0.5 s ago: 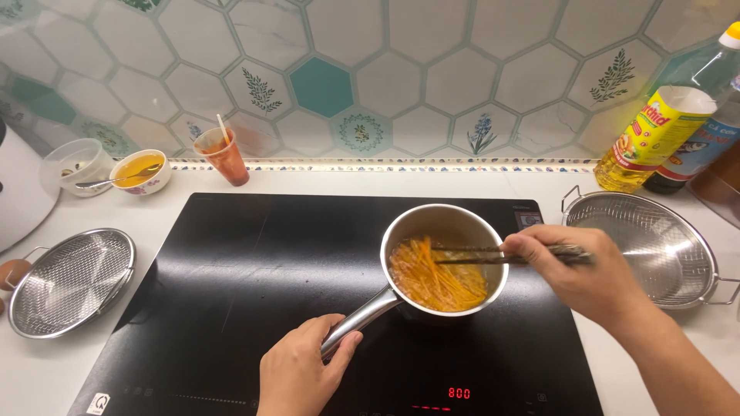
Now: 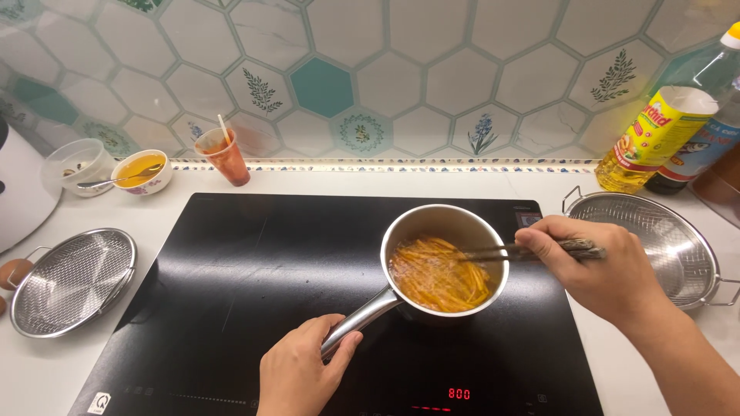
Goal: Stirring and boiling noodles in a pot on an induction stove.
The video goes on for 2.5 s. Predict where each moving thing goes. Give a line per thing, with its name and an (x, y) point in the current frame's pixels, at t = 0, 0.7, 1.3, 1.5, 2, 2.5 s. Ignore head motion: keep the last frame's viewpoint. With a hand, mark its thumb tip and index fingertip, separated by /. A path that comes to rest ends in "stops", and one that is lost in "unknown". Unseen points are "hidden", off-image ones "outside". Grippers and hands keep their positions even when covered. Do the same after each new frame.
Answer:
pair of dark chopsticks: (526, 252) (496, 274) (514, 264) (497, 278) (500, 268) (481, 285)
right hand: (526, 237)/(524, 236) (495, 267)/(494, 269) (516, 249)/(516, 254) (503, 269)/(496, 270) (496, 265)/(498, 266) (492, 285)/(482, 276)

